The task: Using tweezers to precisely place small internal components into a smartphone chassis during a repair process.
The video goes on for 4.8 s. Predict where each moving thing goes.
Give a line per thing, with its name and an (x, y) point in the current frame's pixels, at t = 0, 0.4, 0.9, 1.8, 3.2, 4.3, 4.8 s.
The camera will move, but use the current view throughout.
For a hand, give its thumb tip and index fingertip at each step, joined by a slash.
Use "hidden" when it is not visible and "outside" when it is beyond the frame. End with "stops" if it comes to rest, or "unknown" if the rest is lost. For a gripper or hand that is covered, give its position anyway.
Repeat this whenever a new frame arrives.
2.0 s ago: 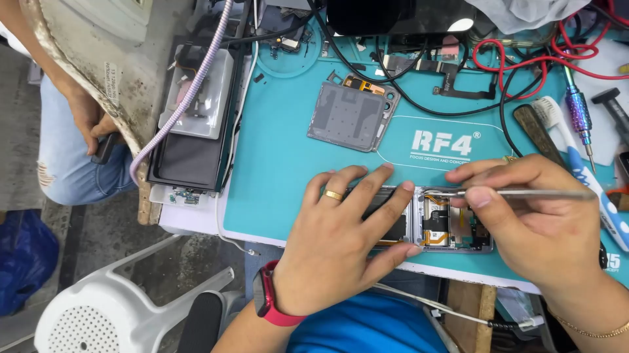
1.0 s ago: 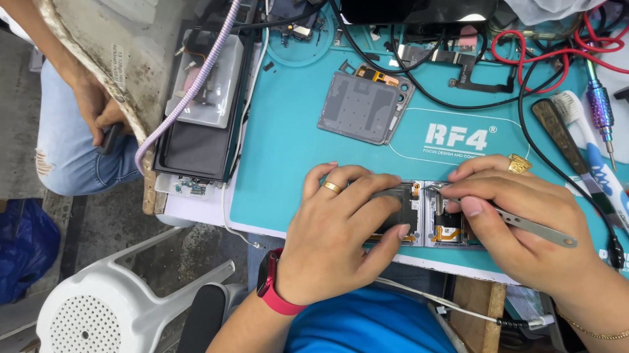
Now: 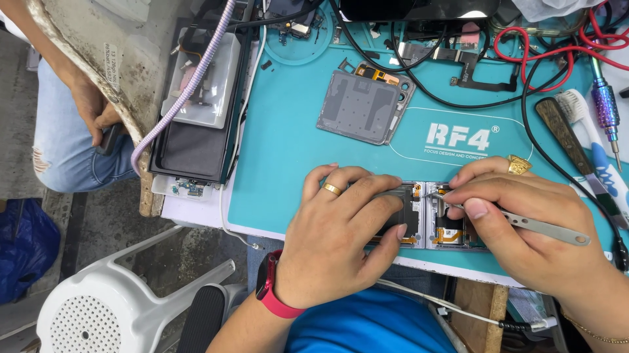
left hand: (401, 225)/(396, 211) (400, 225)/(395, 211) (412, 232)/(402, 207) (420, 247)/(418, 212) (419, 246)/(416, 214) stops

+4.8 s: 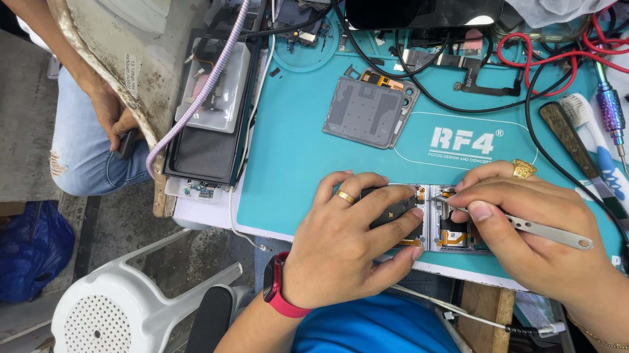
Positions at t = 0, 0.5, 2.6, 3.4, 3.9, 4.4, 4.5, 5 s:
curved metal tweezers: (515, 223) (515, 225) (528, 226) (527, 221) (526, 223) (532, 224) (530, 233) (520, 230)
left hand: (420, 243)/(418, 217) (419, 244)/(418, 216) (335, 336)/outside (337, 339)/(358, 331) unknown
right hand: (475, 203)/(455, 205) (474, 208)/(451, 208) (487, 206)/(464, 206) (487, 204)/(463, 204) (489, 203)/(467, 201) (501, 201)/(475, 197) (492, 209)/(467, 204) (478, 215)/(457, 207)

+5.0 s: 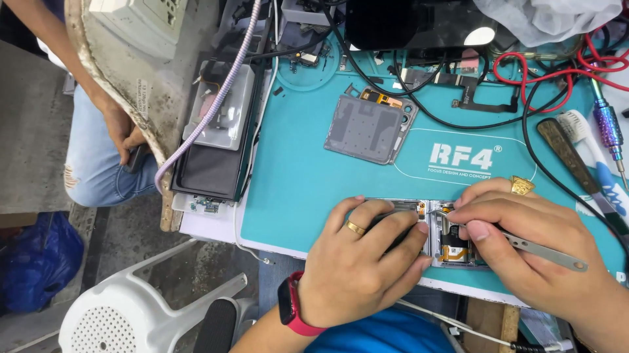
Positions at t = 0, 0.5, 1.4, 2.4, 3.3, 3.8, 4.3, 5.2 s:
curved metal tweezers: (513, 240) (510, 240) (512, 242) (514, 242) (511, 243) (509, 245) (526, 245) (544, 232)
left hand: (430, 259)/(423, 229) (425, 252)/(421, 228) (424, 252)/(419, 229) (421, 255)/(414, 233) (424, 255)/(417, 234) (425, 254)/(417, 234) (424, 245)/(423, 224) (368, 345)/(359, 349)
right hand: (472, 226)/(451, 218) (471, 223)/(453, 218) (473, 220)/(455, 219) (474, 223)/(453, 221) (470, 226)/(450, 225) (470, 228)/(449, 227) (485, 224)/(462, 222) (515, 209)/(488, 195)

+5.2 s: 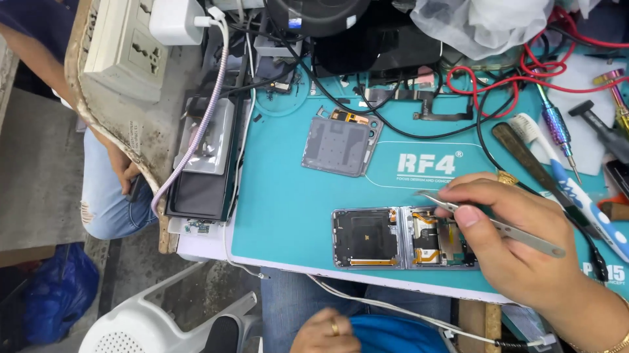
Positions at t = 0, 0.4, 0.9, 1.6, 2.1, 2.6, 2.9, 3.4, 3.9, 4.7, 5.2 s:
curved metal tweezers: (492, 225) (476, 224) (480, 235) (486, 236) (477, 258) (502, 248) (488, 253) (477, 253) stops
left hand: (356, 345)/(351, 351) (309, 327)/(286, 296) (345, 327)/(341, 313) (380, 274)/(378, 202) (379, 268)/(386, 214) (408, 281)/(404, 212) (408, 281)/(393, 211) stops
right hand: (464, 205)/(443, 194) (449, 213)/(434, 196) (439, 225)/(434, 202) (455, 221)/(447, 198) (443, 242)/(442, 230) (463, 225)/(453, 222) (449, 235)/(457, 233) (443, 245)/(452, 244) (442, 246)/(450, 242) stops

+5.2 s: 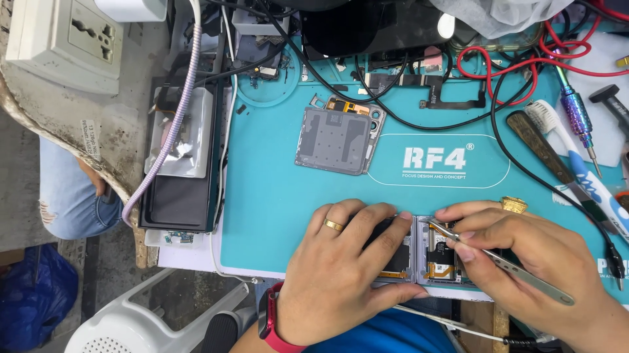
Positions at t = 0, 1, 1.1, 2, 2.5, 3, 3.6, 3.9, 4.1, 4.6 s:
curved metal tweezers: (501, 262) (502, 325) (514, 320) (529, 249) (510, 262) (503, 267) (499, 270) stops
left hand: (429, 292)/(407, 219) (443, 281)/(448, 269) (434, 269)/(441, 265) (437, 309)/(433, 240) (411, 334)/(386, 342) (363, 249)/(358, 212) (366, 239)/(369, 208) stops
right hand: (463, 253)/(465, 253) (483, 318)/(474, 304) (493, 314)/(480, 304) (488, 226)/(487, 218) (472, 246)/(466, 235) (465, 254)/(458, 245) stops

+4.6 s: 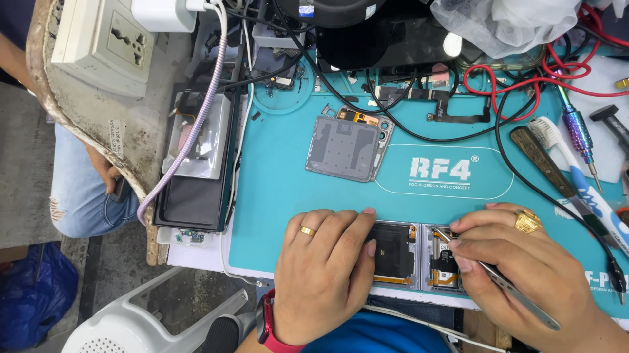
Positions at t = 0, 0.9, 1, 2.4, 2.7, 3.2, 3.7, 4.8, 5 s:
curved metal tweezers: (497, 278) (503, 284) (505, 285) (501, 279) (501, 279) (532, 274) (537, 254) (510, 269) (509, 308)
left hand: (367, 239)/(372, 213) (373, 246)/(374, 220) (372, 244)/(373, 217) (369, 240)/(373, 216) (368, 241)/(374, 217) (373, 245)/(374, 218) (434, 281)/(420, 217) (399, 299)/(381, 212) (392, 296)/(377, 217)
right hand: (464, 264)/(458, 254) (466, 269)/(460, 258) (469, 263)/(462, 254) (465, 261)/(458, 255) (465, 261)/(458, 253) (490, 251)/(476, 247) (497, 231)/(494, 222) (473, 258)/(470, 238) (469, 300)/(468, 286)

